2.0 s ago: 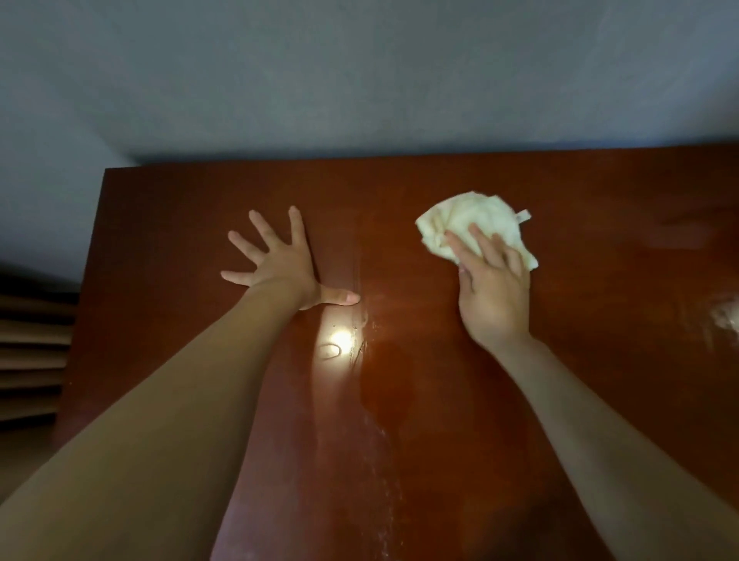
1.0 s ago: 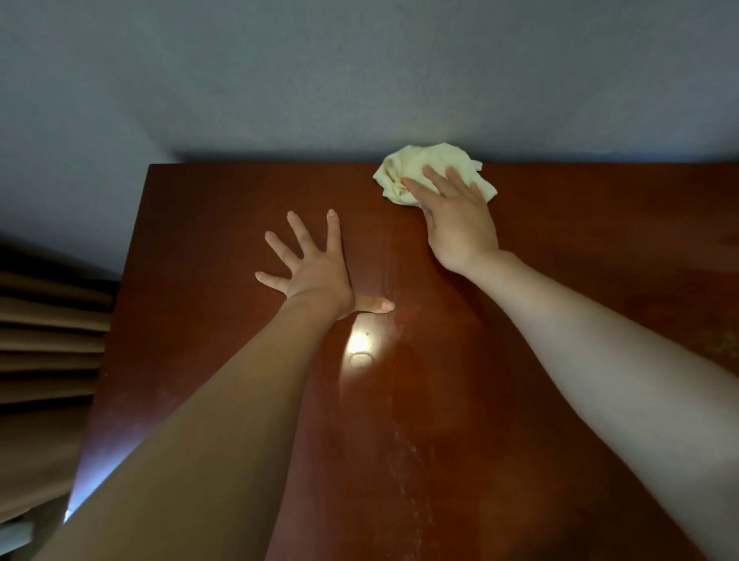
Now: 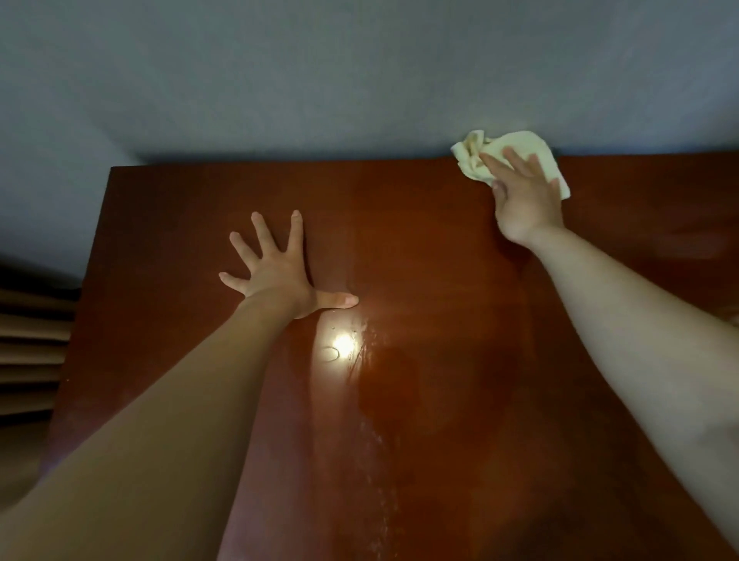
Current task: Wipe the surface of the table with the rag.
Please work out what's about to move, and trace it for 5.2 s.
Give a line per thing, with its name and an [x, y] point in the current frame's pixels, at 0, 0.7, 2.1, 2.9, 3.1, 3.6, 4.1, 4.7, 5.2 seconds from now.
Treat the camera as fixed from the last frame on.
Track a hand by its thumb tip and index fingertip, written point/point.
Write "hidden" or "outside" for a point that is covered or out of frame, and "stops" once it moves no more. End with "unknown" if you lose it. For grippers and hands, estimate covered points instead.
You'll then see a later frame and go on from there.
pale yellow rag: [510, 163] [481, 310] [571, 298] [524, 306] [457, 389] [371, 519] [312, 308] [292, 279] [284, 509]
left hand: [359, 303]/[298, 211] [419, 279]/[375, 171] [500, 276]/[465, 189] [433, 340]/[399, 254] [378, 414]/[342, 311] [307, 531]/[267, 394] [285, 440]/[226, 318] [278, 443]/[227, 317] outside/[218, 434]
right hand: [499, 181]/[484, 155] [493, 351]/[467, 319] [572, 331]/[544, 299] [506, 346]/[485, 305] [448, 444]/[421, 399] outside/[332, 535] [324, 325]/[282, 303] [307, 312]/[265, 282] outside/[255, 519]

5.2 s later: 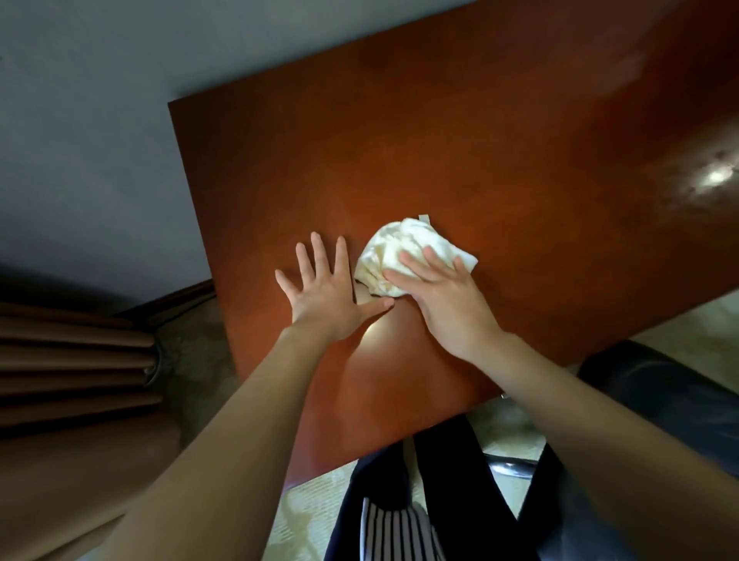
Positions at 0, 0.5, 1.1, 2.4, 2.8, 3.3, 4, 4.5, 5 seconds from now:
pale yellow rag: [408, 257] [425, 271] [408, 285] [461, 371] [583, 300] [415, 407] [335, 256] [375, 387] [300, 216]
left hand: [395, 298]/[338, 234] [376, 353]/[337, 250] [372, 354]/[339, 250] [412, 393]/[365, 281] [413, 391]/[367, 279] [369, 410]/[327, 303] [329, 403]/[257, 309] [311, 381]/[256, 306] [280, 283]/[232, 228]
right hand: [416, 292]/[388, 278] [436, 293]/[406, 272] [417, 327]/[386, 310] [475, 439]/[444, 391] [594, 338]/[564, 294] [433, 457]/[394, 425] [361, 279]/[319, 263] [417, 417]/[362, 413] [332, 223]/[291, 227]

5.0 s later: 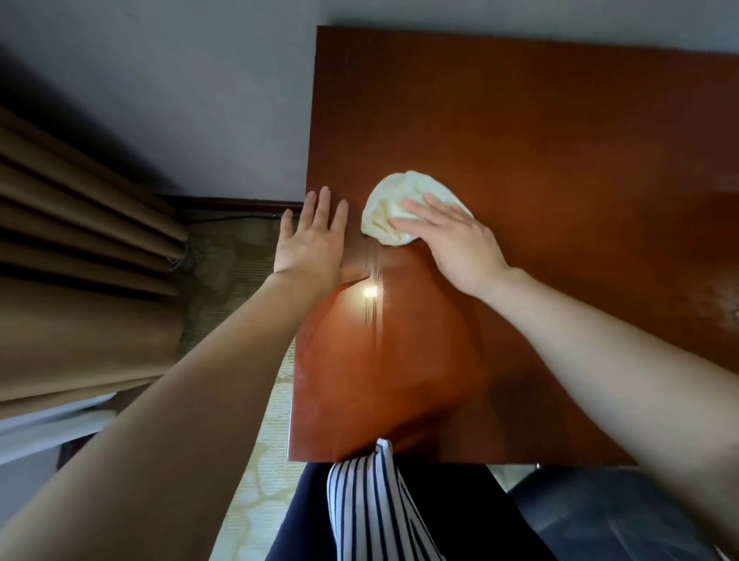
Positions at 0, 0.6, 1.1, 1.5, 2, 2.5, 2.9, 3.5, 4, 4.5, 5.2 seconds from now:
pale yellow rag: [410, 208] [424, 262] [439, 217] [450, 125] [428, 263] [432, 141] [437, 77] [455, 178] [469, 54] [483, 124] [566, 66]
left hand: [364, 265]/[341, 191] [366, 255]/[347, 175] [378, 259]/[347, 175] [370, 261]/[346, 175] [362, 257]/[346, 175] [379, 226]/[345, 164] [391, 180]/[365, 95] [394, 184]/[368, 96] [386, 182]/[366, 95] [399, 179]/[367, 94] [466, 151]/[400, 74]
right hand: [438, 228]/[396, 214] [444, 306]/[410, 284] [468, 233]/[432, 227] [459, 159]/[428, 132] [442, 300]/[419, 283] [434, 162]/[412, 144] [430, 107]/[413, 86] [463, 203]/[439, 187] [459, 72]/[447, 61] [473, 164]/[463, 142] [553, 87]/[545, 67]

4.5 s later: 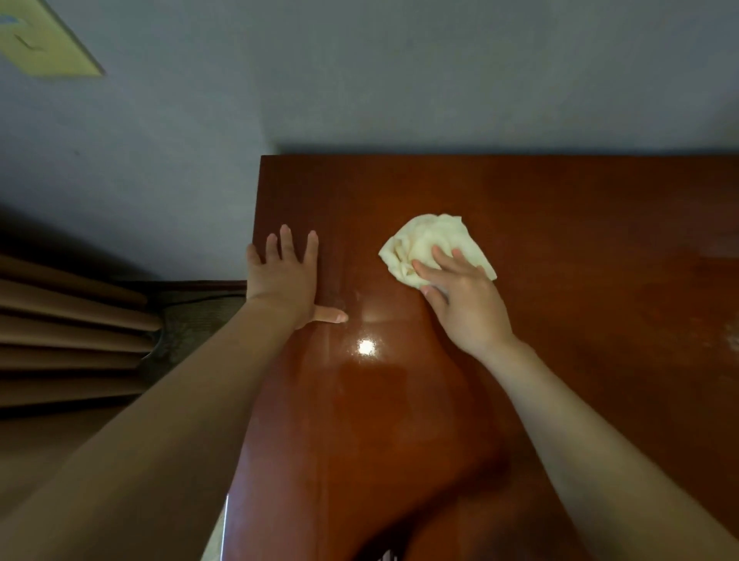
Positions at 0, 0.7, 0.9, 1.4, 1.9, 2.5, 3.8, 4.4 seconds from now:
pale yellow rag: [434, 251] [518, 182] [510, 192] [469, 265] [470, 158] [381, 254] [330, 252] [279, 164]
left hand: [347, 314]/[310, 225] [419, 277]/[345, 200] [419, 276]/[343, 200] [419, 276]/[345, 201] [416, 274]/[343, 199] [345, 296]/[264, 226] [339, 301]/[256, 231] [335, 287]/[256, 228]
right hand: [427, 293]/[415, 268] [507, 202]/[496, 181] [497, 218]/[485, 192] [470, 301]/[454, 274] [464, 175]/[448, 148] [394, 296]/[366, 270] [344, 273]/[306, 252] [292, 184]/[255, 166]

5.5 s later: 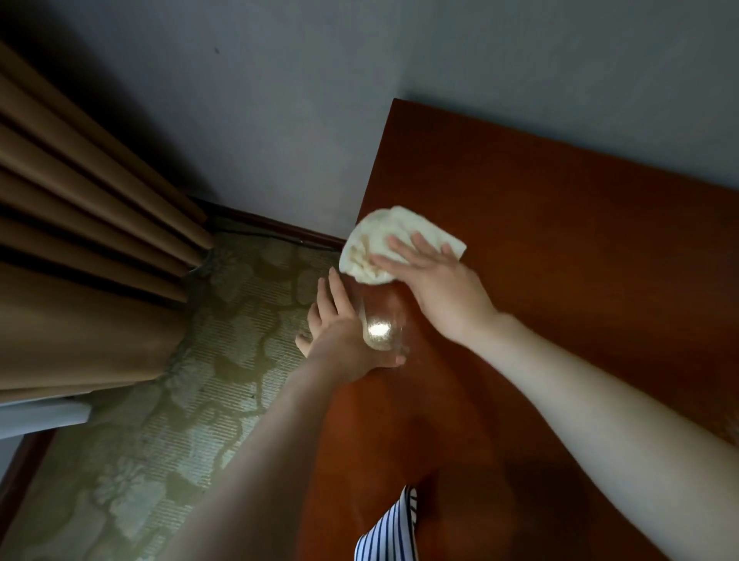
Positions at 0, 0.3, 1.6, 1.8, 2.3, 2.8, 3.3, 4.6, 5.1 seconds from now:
pale yellow rag: [395, 244] [389, 170] [386, 385] [373, 319] [371, 291] [384, 468] [352, 418] [314, 546] [307, 519]
left hand: [406, 357]/[330, 267] [405, 360]/[330, 265] [369, 478]/[310, 349] [369, 477]/[307, 351] [366, 475]/[310, 347] [345, 529]/[294, 388] outside/[289, 415] outside/[251, 477] [269, 536]/[283, 446]
right hand: [415, 267]/[374, 241] [401, 192]/[362, 173] [381, 424]/[359, 377] [377, 349]/[348, 309] [373, 325]/[348, 290] [380, 513]/[354, 472] [354, 445]/[320, 405] outside/[278, 540] outside/[279, 518]

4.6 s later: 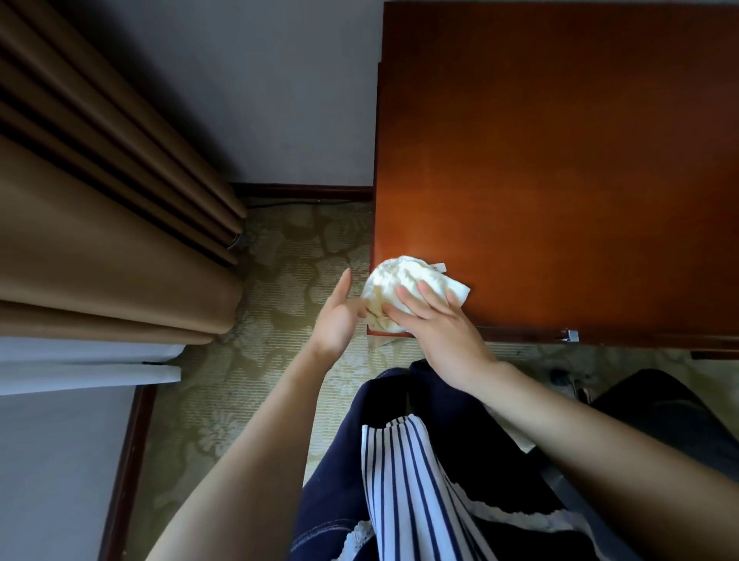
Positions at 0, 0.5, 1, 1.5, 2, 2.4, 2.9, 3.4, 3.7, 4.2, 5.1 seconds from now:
pale yellow rag: [410, 294] [400, 281] [582, 271] [492, 276] [564, 196] [631, 142] [553, 269] [612, 206] [677, 151] [695, 243] outside
left hand: [364, 313]/[352, 271] [380, 274]/[371, 238] [434, 249]/[438, 212] [440, 248]/[437, 205] [520, 185]/[484, 136] [534, 189]/[504, 126] [536, 188]/[507, 126] [535, 189]/[507, 126] [548, 187]/[546, 114] [659, 233]/[671, 161] [694, 275]/[725, 200]
right hand: [425, 326]/[384, 295] [419, 318]/[381, 283] [572, 300]/[562, 269] [488, 323]/[467, 290] [572, 227]/[548, 206] [629, 168]/[610, 146] [594, 283]/[538, 286] [624, 235]/[598, 218] [673, 175]/[652, 150] [694, 275]/[672, 248] outside

